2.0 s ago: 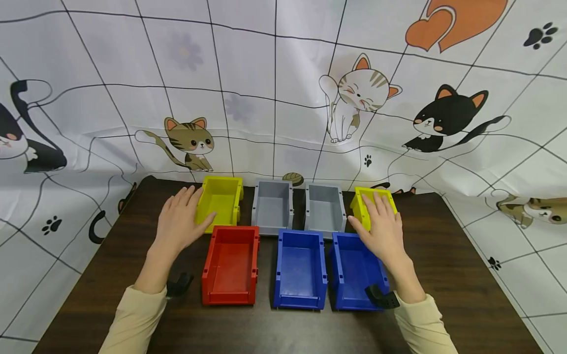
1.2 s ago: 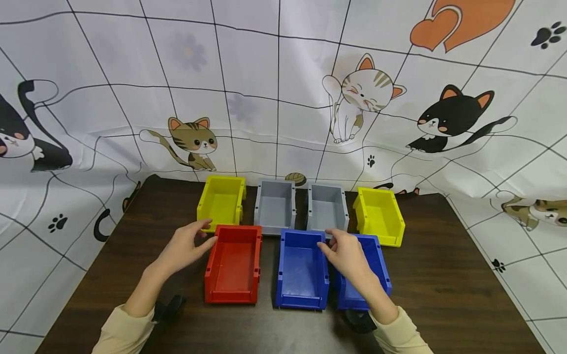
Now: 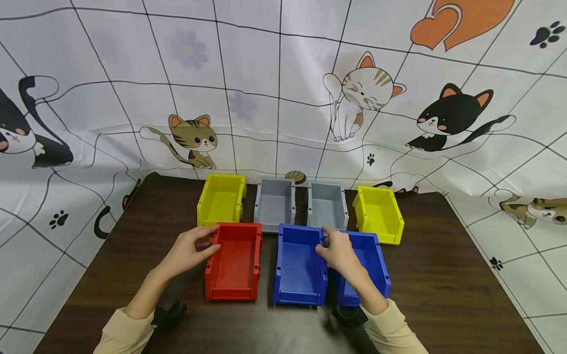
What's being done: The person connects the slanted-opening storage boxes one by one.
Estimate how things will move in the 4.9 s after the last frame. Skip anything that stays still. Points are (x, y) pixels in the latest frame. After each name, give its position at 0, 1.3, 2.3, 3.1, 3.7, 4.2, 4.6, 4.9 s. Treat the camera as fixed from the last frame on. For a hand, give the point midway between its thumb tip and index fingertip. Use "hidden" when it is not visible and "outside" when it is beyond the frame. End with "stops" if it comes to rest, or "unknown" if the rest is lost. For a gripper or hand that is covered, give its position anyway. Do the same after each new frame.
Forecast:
blue storage box: (300, 265) (288, 254) stops
right hand: (316, 235) (305, 223) (303, 223) (303, 223) (302, 226) (303, 230) stops

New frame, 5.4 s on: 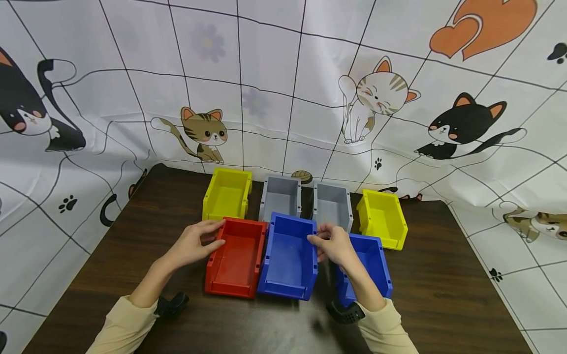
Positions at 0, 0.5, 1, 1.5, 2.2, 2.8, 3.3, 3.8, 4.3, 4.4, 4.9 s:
right hand: (307, 235) (309, 224) (263, 236) (252, 238) (251, 240) unknown

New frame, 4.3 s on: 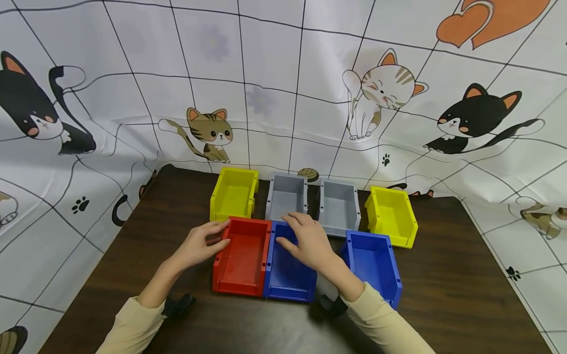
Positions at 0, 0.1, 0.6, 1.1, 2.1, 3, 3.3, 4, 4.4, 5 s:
blue storage box: (372, 270) (372, 270) (372, 270) (372, 270) (371, 271) (371, 271) (371, 268) (361, 257) (350, 254) (346, 256)
right hand: (276, 227) (283, 224) (313, 223) (349, 228) (388, 250) (385, 254) (387, 251) (376, 238) (366, 235) (361, 236)

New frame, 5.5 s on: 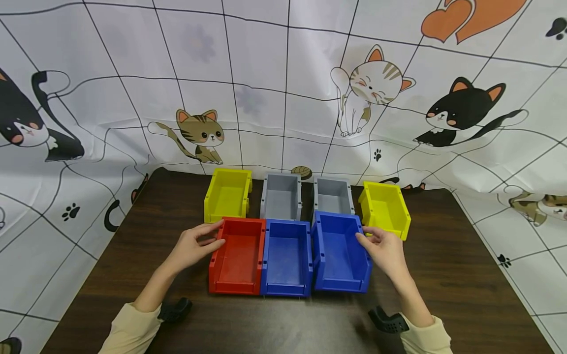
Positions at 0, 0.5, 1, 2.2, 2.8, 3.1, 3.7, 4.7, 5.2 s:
right hand: (357, 231) (316, 230) (305, 234) (301, 242) (328, 214) (344, 204) (378, 192) (396, 190) (398, 195)

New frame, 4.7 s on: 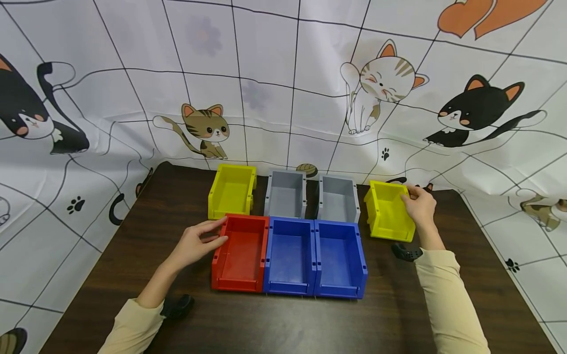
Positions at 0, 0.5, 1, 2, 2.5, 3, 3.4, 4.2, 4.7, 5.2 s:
yellow storage box: (391, 210) (390, 210) (391, 211) (399, 212) (407, 218) (407, 233) (403, 246) (397, 254) stops
right hand: (403, 190) (405, 195) (404, 201) (414, 199) (423, 204) (421, 217) (416, 227) (408, 234) stops

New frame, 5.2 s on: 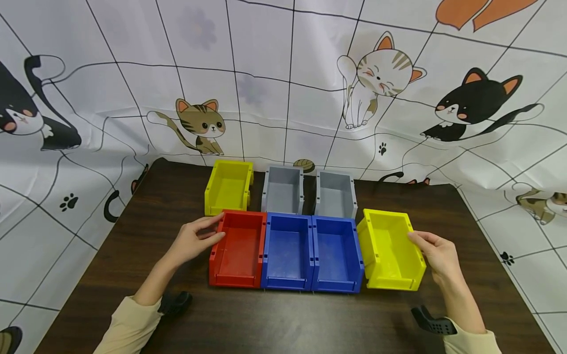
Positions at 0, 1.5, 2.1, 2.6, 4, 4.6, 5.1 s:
red storage box: (237, 248) (238, 248) (237, 248) (238, 248) (215, 247) (195, 246) (188, 245)
blue storage box: (288, 251) (288, 251) (288, 251) (288, 251) (266, 249) (245, 248) (239, 248)
blue storage box: (337, 254) (337, 254) (337, 254) (337, 254) (314, 251) (295, 249) (288, 249)
yellow storage box: (392, 250) (389, 251) (387, 254) (383, 256) (361, 252) (343, 251) (336, 250)
left hand: (221, 224) (221, 224) (221, 224) (220, 225) (197, 223) (179, 220) (172, 220)
right hand: (403, 232) (354, 228) (352, 230) (348, 233) (366, 191) (356, 186) (351, 189)

